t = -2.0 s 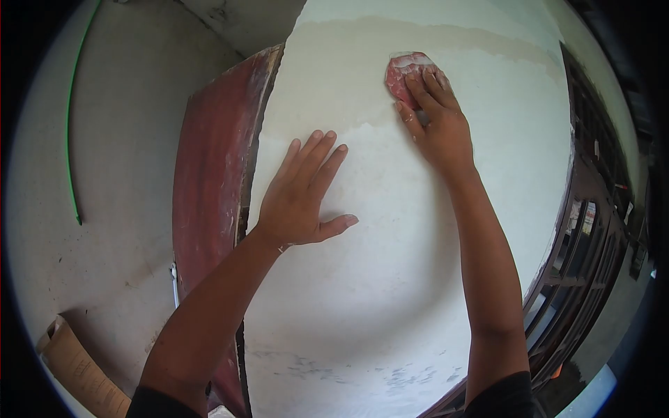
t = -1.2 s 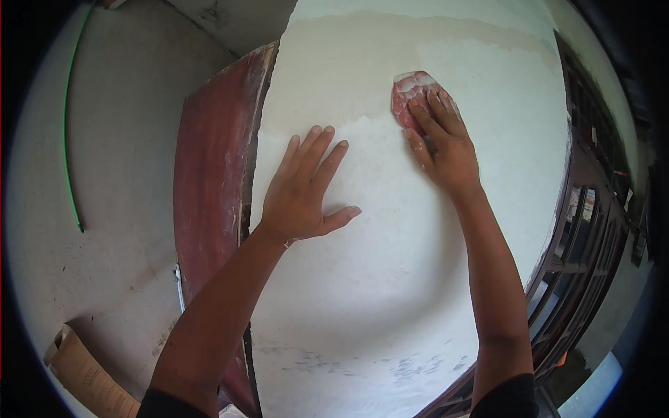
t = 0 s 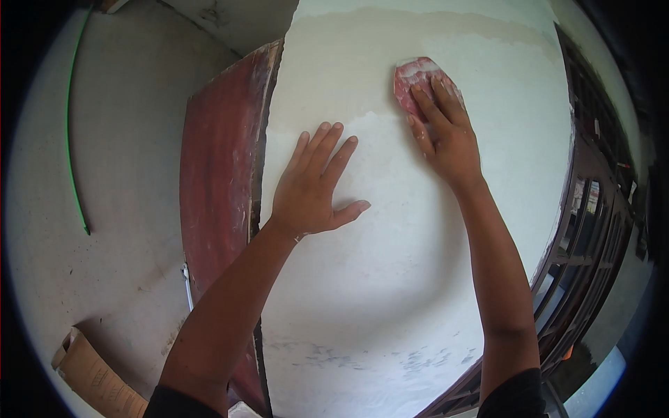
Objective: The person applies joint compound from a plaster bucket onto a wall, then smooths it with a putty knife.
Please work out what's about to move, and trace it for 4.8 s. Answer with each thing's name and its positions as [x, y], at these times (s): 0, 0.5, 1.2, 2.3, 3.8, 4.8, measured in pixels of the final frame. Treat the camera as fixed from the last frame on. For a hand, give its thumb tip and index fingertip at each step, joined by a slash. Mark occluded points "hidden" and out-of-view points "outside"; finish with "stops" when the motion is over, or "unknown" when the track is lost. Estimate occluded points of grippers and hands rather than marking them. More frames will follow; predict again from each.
red plaster scraper: [422, 86] [425, 82] [436, 112] [426, 87] [425, 103] [422, 103]
right hand: [410, 118]/[415, 88] [413, 117]/[418, 89] [426, 142]/[429, 113] [415, 116]/[422, 85] [413, 139]/[419, 107] [409, 133]/[416, 103]

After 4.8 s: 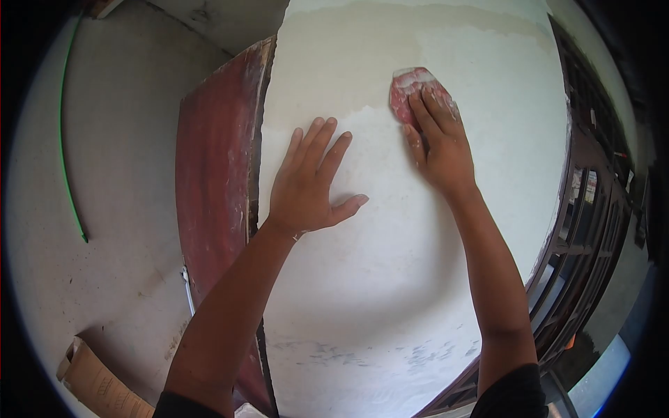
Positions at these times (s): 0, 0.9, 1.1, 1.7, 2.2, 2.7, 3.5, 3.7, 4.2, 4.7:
red plaster scraper: [418, 96] [416, 97] [418, 91] [415, 103] [412, 119] [389, 355] outside outside outside outside
right hand: [406, 127]/[413, 96] [406, 127]/[409, 99] [406, 122]/[412, 93] [404, 129]/[410, 100] [402, 153]/[407, 124] [411, 372]/[397, 361] outside outside outside outside

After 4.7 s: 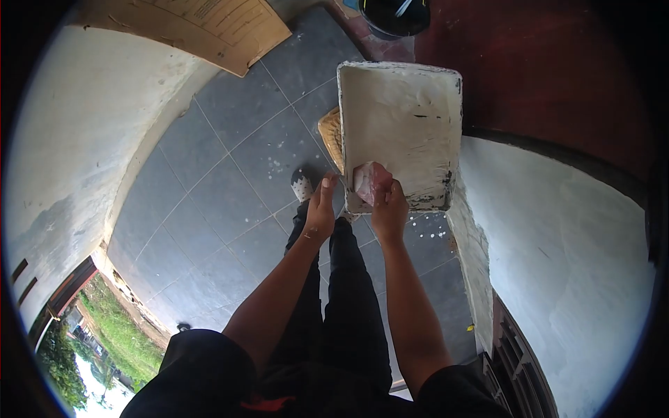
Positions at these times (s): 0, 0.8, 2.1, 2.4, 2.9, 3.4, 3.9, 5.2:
red plaster scraper: [372, 183] [370, 174] [476, 240] hidden hidden hidden hidden hidden
left hand: [322, 177]/[332, 171] [320, 166]/[339, 167] [294, 212]/[325, 177] unknown
right hand: [380, 186]/[384, 186] [377, 174]/[379, 171] [524, 243]/[491, 211] unknown

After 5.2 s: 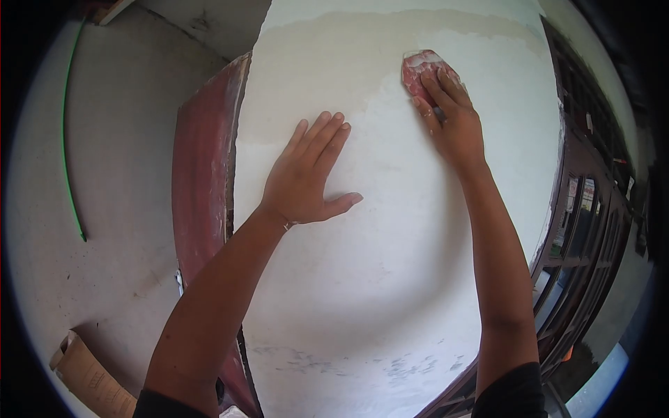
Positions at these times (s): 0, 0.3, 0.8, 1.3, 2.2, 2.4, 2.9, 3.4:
red plaster scraper: [428, 76] [412, 56] [396, 56] [401, 65] [428, 57] [433, 71] [434, 73] [448, 46]
right hand: [416, 98]/[424, 76] [404, 79]/[412, 56] [390, 80]/[396, 56] [395, 93]/[400, 69] [421, 81]/[429, 55] [427, 95]/[434, 70] [426, 94]/[435, 68] [464, 37]/[459, 46]

